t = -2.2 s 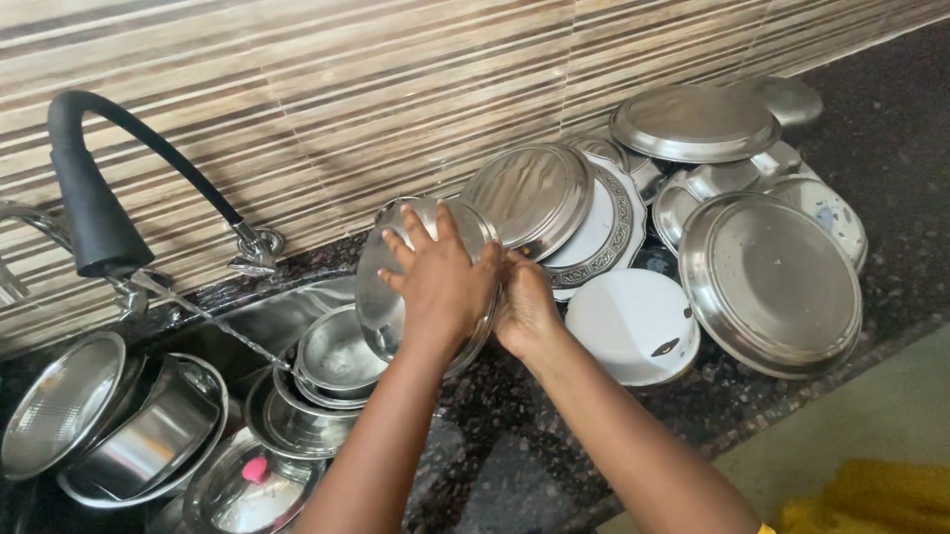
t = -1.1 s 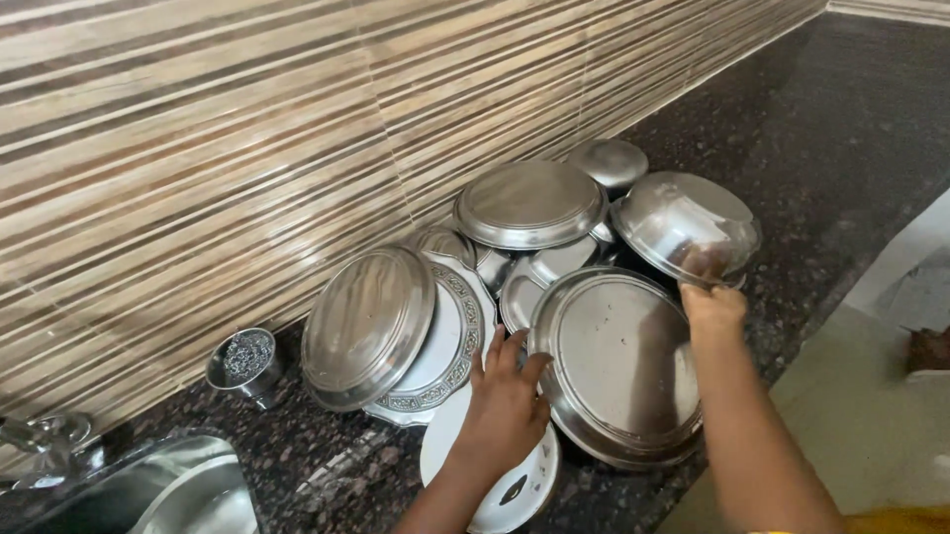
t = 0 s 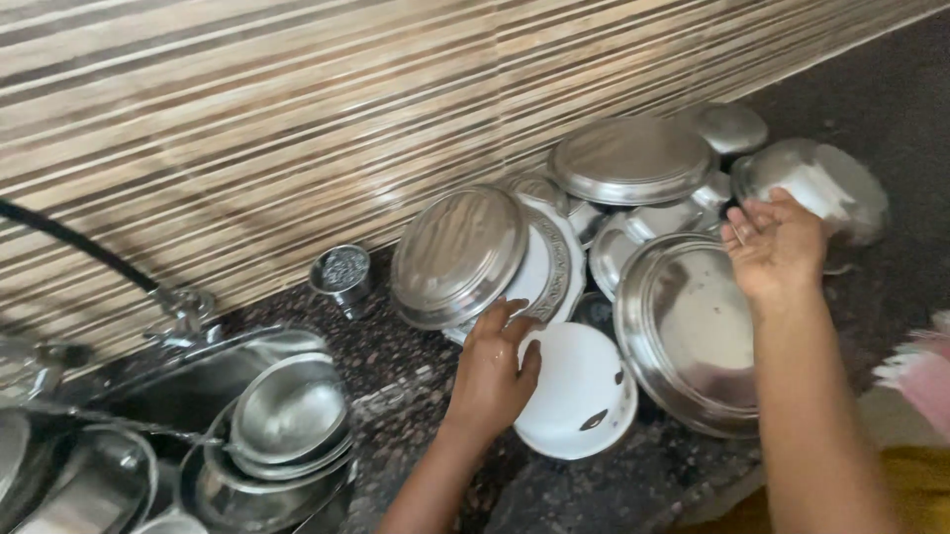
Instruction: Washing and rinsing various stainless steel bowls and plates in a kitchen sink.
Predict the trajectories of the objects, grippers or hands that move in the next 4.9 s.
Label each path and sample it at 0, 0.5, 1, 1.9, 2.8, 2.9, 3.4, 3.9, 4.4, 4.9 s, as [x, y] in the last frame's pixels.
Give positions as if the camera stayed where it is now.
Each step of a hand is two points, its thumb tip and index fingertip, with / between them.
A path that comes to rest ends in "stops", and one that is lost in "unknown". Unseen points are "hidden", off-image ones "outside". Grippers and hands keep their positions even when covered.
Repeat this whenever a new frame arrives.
small embossed steel bowl: hidden outside outside [94, 486] [86, 483] [56, 500] [65, 494] [97, 479] [101, 479] [82, 482]
left hand: [533, 351]/[538, 325] [251, 476]/[257, 460] [95, 522]/[102, 505] [65, 490]/[117, 448] [68, 492]/[80, 453] [54, 501]/[85, 465] [57, 489]/[134, 454] [83, 492]/[104, 466] [91, 481]/[163, 447] [51, 505]/[136, 449]
right hand: [767, 204]/[768, 195] [287, 433]/[275, 423] [157, 490]/[166, 469] [143, 529]/[152, 488] [164, 519]/[158, 481] outside/[145, 489] outside/[80, 502] [190, 508]/[165, 499] outside/[90, 488] [88, 516]/[83, 468]

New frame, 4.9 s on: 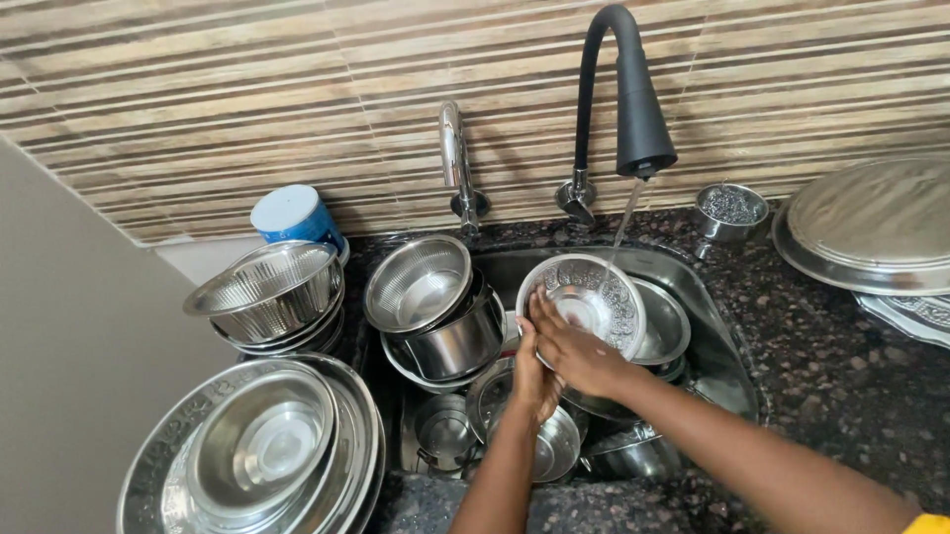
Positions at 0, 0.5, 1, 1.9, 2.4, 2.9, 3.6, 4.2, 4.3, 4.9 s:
small embossed steel bowl: [582, 310] [614, 320] [599, 303] [629, 288] [610, 261] [621, 288] [626, 268] [660, 286] [656, 280] [674, 286]
left hand: [514, 320]/[546, 307] [555, 317]/[555, 306] [544, 304]/[557, 295] [581, 266]/[599, 260] [539, 258]/[554, 257] [564, 274]/[566, 261] [592, 268]/[569, 247] [587, 276]/[600, 273] [579, 273]/[586, 278] [610, 274]/[616, 283]
right hand: [538, 341]/[528, 303] [640, 322]/[632, 308] [637, 281]/[636, 266] [626, 289]/[623, 249] [668, 243]/[653, 241] [605, 385]/[594, 336] [629, 334]/[612, 308] [610, 311]/[594, 273] [630, 339]/[606, 301] [718, 326]/[693, 317]

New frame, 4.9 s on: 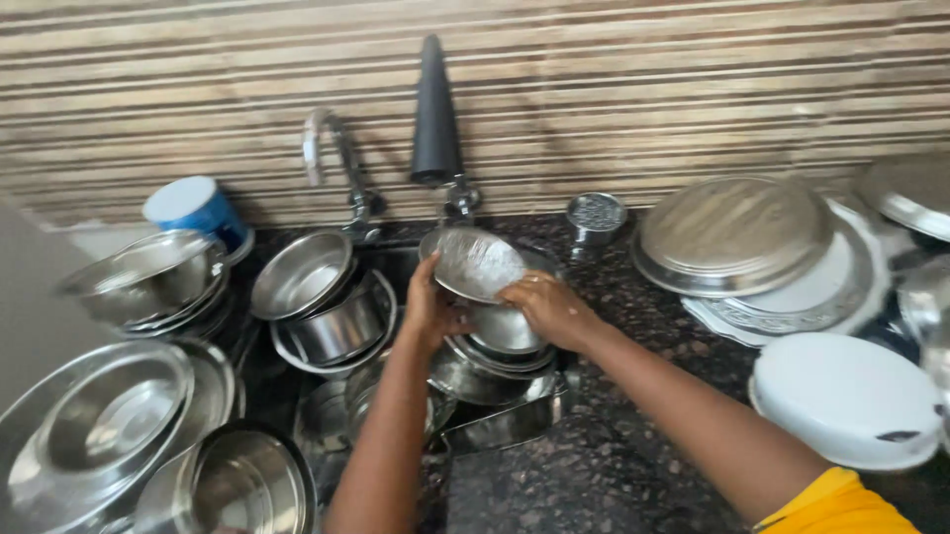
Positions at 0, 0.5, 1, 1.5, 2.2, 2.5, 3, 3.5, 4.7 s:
small embossed steel bowl: [473, 264] [590, 284] [751, 270] [854, 279] outside outside outside outside hidden
left hand: [435, 254]/[461, 266] [532, 263]/[540, 280] [664, 258]/[680, 250] [771, 267]/[774, 261] [891, 260]/[923, 210] [919, 284]/[940, 246] [848, 280]/[861, 261] [810, 281]/[822, 267] [466, 310]/[470, 293]
right hand: [515, 302]/[498, 293] [652, 262]/[626, 259] [822, 268]/[813, 261] [936, 285]/[920, 280] [932, 298]/outside outside outside outside unknown

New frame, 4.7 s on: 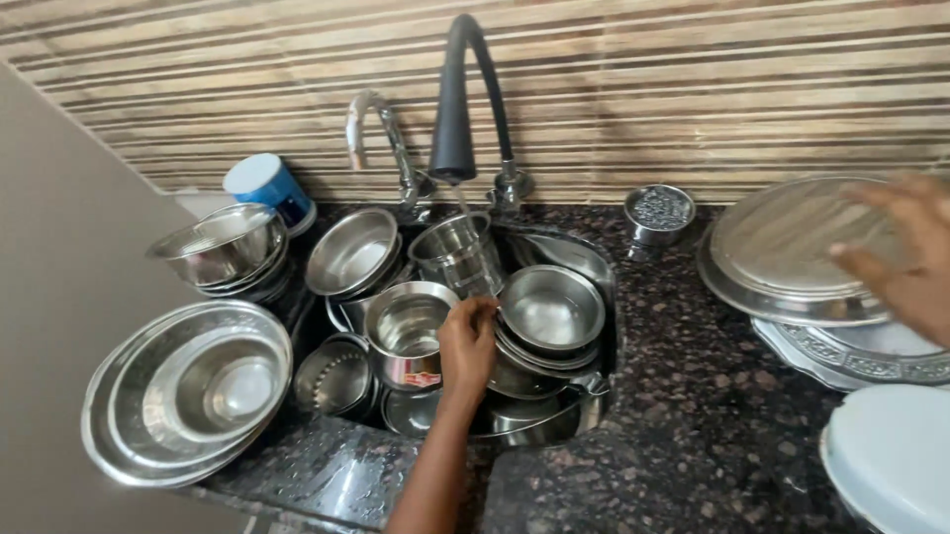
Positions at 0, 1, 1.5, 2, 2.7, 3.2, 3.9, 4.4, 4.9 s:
round steel pot with red sticker: [411, 334] [473, 297] [432, 264] [437, 269] [425, 267] [446, 251] [452, 249] [398, 225] [446, 293]
left hand: [487, 317]/[492, 301] [443, 240]/[464, 267] [438, 245]/[468, 260] [444, 237]/[474, 255] [426, 228]/[441, 247] [416, 228]/[433, 234] [418, 231]/[434, 242] [391, 222]/[412, 219] [444, 267]/[448, 259]

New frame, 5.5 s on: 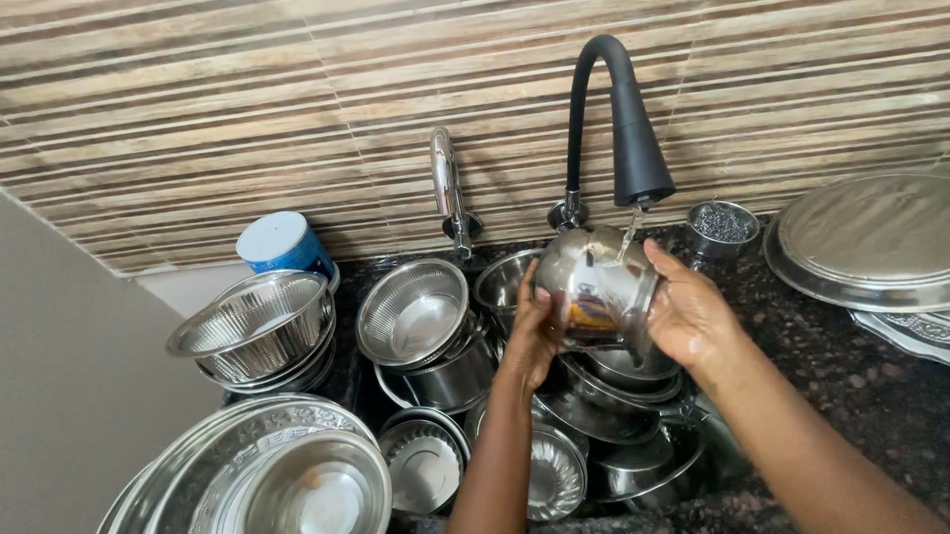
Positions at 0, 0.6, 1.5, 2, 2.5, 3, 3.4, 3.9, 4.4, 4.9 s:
round steel pot with red sticker: [597, 291] [602, 294] [617, 294] [605, 294] [608, 291] [602, 288] [610, 299] [640, 308] [628, 297] [601, 295]
left hand: [528, 281]/[537, 265] [543, 287]/[571, 296] [545, 292]/[558, 293] [528, 293]/[548, 297] [531, 292]/[552, 295] [532, 290]/[548, 290] [572, 291]/[541, 281] [673, 290]/[631, 243] [572, 261]/[576, 253] [572, 342]/[591, 330]
right hand: [651, 241]/[620, 251] [578, 322]/[559, 300] [568, 347]/[567, 349] [627, 373]/[627, 369] [573, 324]/[581, 319] [573, 312]/[572, 310] [653, 268]/[638, 269] [679, 294]/[654, 292] [660, 262]/[653, 284] [666, 284]/[634, 282]

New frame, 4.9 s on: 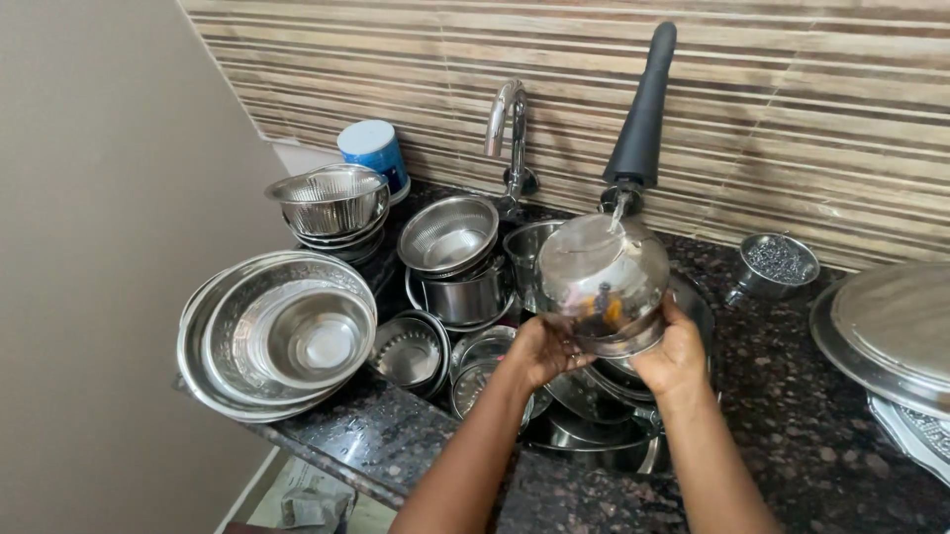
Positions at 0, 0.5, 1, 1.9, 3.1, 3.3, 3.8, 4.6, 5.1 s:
round steel pot with red sticker: [603, 282] [592, 292] [593, 348] [584, 334] [577, 337] [586, 343] [591, 348] [591, 396] [598, 407]
left hand: [561, 315]/[585, 313] [529, 282]/[547, 288] [574, 323]/[578, 310] [573, 300]/[575, 303] [591, 298]/[582, 292] [595, 306]/[586, 307] [543, 301]/[539, 281] [525, 344]/[534, 375] [544, 363]/[535, 390]
right hand: [664, 292]/[635, 280] [626, 340]/[621, 331] [633, 248]/[611, 242] [578, 214]/[572, 228] [564, 236]/[555, 249] [579, 265]/[572, 261] [619, 298]/[620, 289] [666, 409]/[652, 406] [652, 443]/[653, 432]

